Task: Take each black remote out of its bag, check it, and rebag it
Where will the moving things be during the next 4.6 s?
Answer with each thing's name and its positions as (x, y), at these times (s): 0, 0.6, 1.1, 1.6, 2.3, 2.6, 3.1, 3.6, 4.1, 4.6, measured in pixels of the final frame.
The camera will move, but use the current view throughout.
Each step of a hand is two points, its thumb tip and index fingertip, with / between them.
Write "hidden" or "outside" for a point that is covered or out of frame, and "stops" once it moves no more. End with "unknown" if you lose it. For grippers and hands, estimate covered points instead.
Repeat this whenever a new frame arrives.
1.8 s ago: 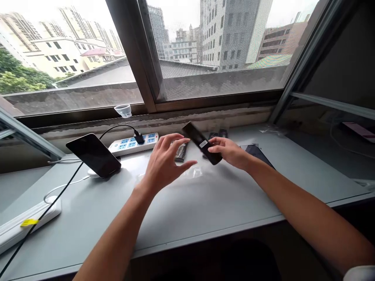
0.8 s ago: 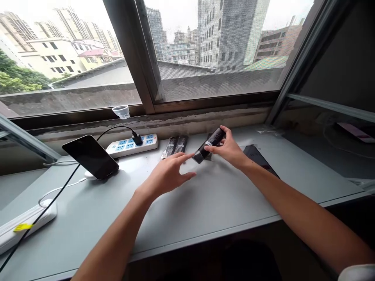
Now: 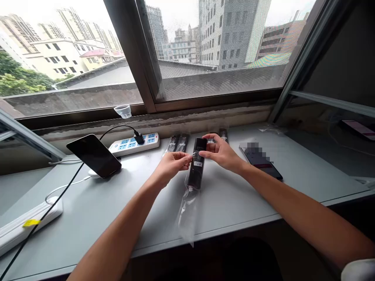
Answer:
black remote control: (197, 163) (190, 190) (205, 162) (204, 142) stops
black remote control: (182, 144) (182, 144) (182, 144) (182, 144) (182, 144) (177, 131) (193, 140) (197, 148) (219, 146) (204, 158)
clear plastic bag: (190, 203) (190, 186) (204, 158) (203, 143) (203, 139) stops
clear plastic bag: (182, 144) (182, 144) (182, 144) (182, 144) (182, 144) (176, 131) (190, 138) (193, 147) (188, 160) (184, 178)
left hand: (196, 156)/(193, 161) (190, 152)/(189, 145) (200, 172)/(203, 145) (204, 144)/(205, 139) (183, 154)/(177, 146) (175, 130)/(172, 120) (167, 119)/(169, 113) (189, 154)/(194, 135) (184, 170)/(186, 153) (192, 157)/(194, 141)
right hand: (200, 153)/(202, 141) (199, 160)/(192, 151) (207, 143)/(204, 143) (210, 141)/(206, 139) (210, 142)/(207, 141) (206, 146)/(203, 147) (205, 141)/(200, 150) (204, 148)/(199, 146) (221, 126)/(224, 129) (202, 154)/(200, 153)

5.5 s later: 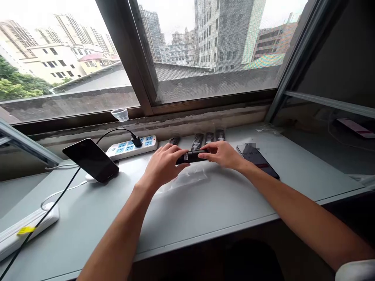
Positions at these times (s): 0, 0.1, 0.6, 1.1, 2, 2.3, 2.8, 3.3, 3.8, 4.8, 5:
black remote control: (192, 157) (192, 157) (180, 154) (180, 153) (199, 161) (210, 141) (209, 145) (198, 156) (191, 205) (198, 167) (190, 158)
clear plastic bag: (183, 180) (183, 180) (183, 180) (183, 180) (183, 180) (191, 172) (189, 167) (182, 199) (191, 201) (198, 165) (191, 155)
left hand: (188, 164)/(188, 151) (187, 164)/(185, 153) (176, 160)/(175, 150) (177, 160)/(177, 148) (194, 163)/(199, 149) (194, 182)/(195, 159) (194, 177)/(197, 159) (197, 156)/(195, 154) (199, 154)/(194, 158) (200, 170)/(199, 141) (190, 159)/(191, 141)
right hand: (198, 157)/(199, 154) (199, 156)/(200, 153) (205, 156)/(203, 154) (204, 150)/(199, 149) (200, 159)/(194, 155) (207, 148)/(208, 135) (204, 147)/(221, 126) (201, 153)/(206, 133) (196, 157)/(195, 159) (200, 151)/(199, 144) (200, 150)/(199, 141)

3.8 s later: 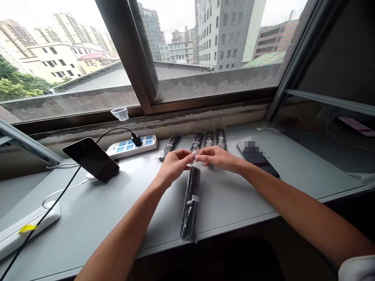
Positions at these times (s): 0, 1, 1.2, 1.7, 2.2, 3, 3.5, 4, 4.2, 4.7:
black remote control: (191, 203) (201, 163) (194, 154) (185, 144) (182, 143) stops
black remote control: (169, 148) (169, 148) (169, 148) (169, 148) (167, 147) (191, 147) (193, 157) (211, 156) (205, 167) (192, 155)
clear plastic bag: (191, 199) (199, 162) (193, 152) (185, 144) (182, 143) stops
clear plastic bag: (169, 148) (169, 148) (169, 148) (169, 148) (167, 147) (183, 141) (178, 157) (182, 168) stops
left hand: (199, 153)/(195, 157) (200, 169)/(200, 139) (190, 158)/(192, 140) (187, 145)/(188, 139) (166, 152)/(160, 144) (153, 120)/(156, 113) (184, 164)/(188, 149) (191, 170)/(190, 143) (195, 166)/(200, 149) (187, 162)/(187, 150)
right hand: (196, 156)/(195, 158) (201, 149)/(199, 143) (201, 149)/(199, 140) (200, 148)/(197, 146) (200, 150)/(197, 150) (199, 147)/(197, 150) (198, 157)/(195, 148) (201, 144)/(202, 140) (196, 158)/(191, 151) (197, 152)/(199, 153)

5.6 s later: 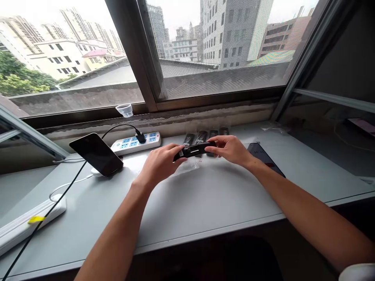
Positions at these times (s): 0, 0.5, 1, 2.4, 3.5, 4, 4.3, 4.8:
black remote control: (192, 151) (183, 150) (182, 149) (209, 144) (197, 171) (189, 186) (191, 188) (198, 178)
clear plastic bag: (185, 169) (185, 169) (185, 169) (188, 164) (194, 187) (190, 182) (191, 186) (198, 175)
left hand: (185, 157)/(185, 148) (177, 156)/(178, 147) (178, 155)/(178, 145) (187, 172)/(188, 158) (200, 152)/(195, 156) (196, 150)/(193, 146) (198, 157)/(198, 160) (202, 166)/(195, 170)
right hand: (206, 149)/(205, 145) (208, 151)/(204, 143) (208, 147)/(204, 143) (206, 149)/(222, 124) (201, 151)/(202, 148) (202, 160)/(193, 146) (202, 155)/(200, 159) (202, 157)/(207, 150)

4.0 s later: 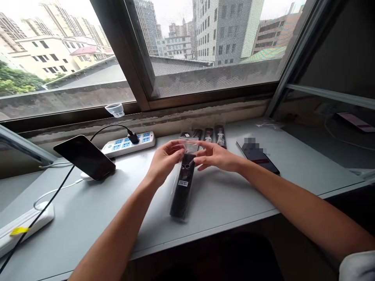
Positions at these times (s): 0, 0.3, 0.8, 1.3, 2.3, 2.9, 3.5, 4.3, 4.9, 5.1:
black remote control: (183, 187) (185, 189) (192, 178) (191, 160) (196, 158) (172, 143) (163, 148) hidden hidden hidden
black remote control: (220, 136) (220, 136) (220, 136) (220, 136) (220, 136) (221, 138) (201, 135) (187, 136) (184, 146) (193, 151)
clear plastic bag: (183, 183) (184, 186) (192, 175) (192, 157) (197, 155) (172, 141) (163, 148) hidden hidden hidden
clear plastic bag: (220, 136) (220, 136) (220, 136) (220, 136) (220, 136) (221, 138) (201, 135) (183, 134) (180, 145) (185, 152)
left hand: (189, 149)/(187, 144) (193, 156)/(192, 159) (197, 165)/(190, 169) (197, 161)/(192, 152) (194, 168)/(201, 144) (173, 147)/(175, 136) (195, 149)/(191, 131) (162, 125)/(162, 123) (174, 147)/(173, 119) (181, 158)/(188, 143)
right hand: (196, 159)/(188, 145) (196, 154)/(194, 158) (196, 156)/(201, 149) (199, 148)/(199, 149) (198, 149)/(205, 145) (219, 146)/(213, 134) (208, 140)/(202, 135) (199, 141)/(194, 144) (200, 149)/(194, 147) (201, 148)/(193, 146)

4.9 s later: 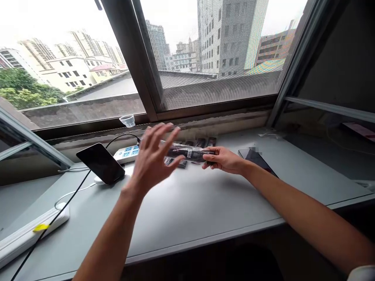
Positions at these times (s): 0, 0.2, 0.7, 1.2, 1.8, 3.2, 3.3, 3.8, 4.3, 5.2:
black remote control: (189, 154) (197, 159) (221, 159) (193, 159) (195, 162) (182, 158) (182, 157) (194, 162) (200, 163) (209, 150)
clear plastic bag: (185, 153) (189, 159) (187, 169) (182, 176) (182, 176) (182, 176) (182, 176) (182, 176) (182, 176) (188, 170)
left hand: (180, 155)/(179, 130) (186, 165)/(193, 151) (188, 183)/(191, 159) (185, 164)/(187, 151) (191, 169)/(195, 158) (176, 164)/(178, 153) (176, 163)/(178, 153) (190, 169)/(193, 157) (195, 168)/(199, 155) (195, 179)/(196, 160)
right hand: (203, 157)/(198, 155) (204, 156)/(198, 154) (208, 143)/(210, 143) (202, 162)/(202, 160) (199, 163)/(198, 160) (206, 156)/(203, 142) (207, 153)/(203, 145) (201, 155)/(203, 160) (202, 162)/(196, 157) (205, 151)/(220, 132)

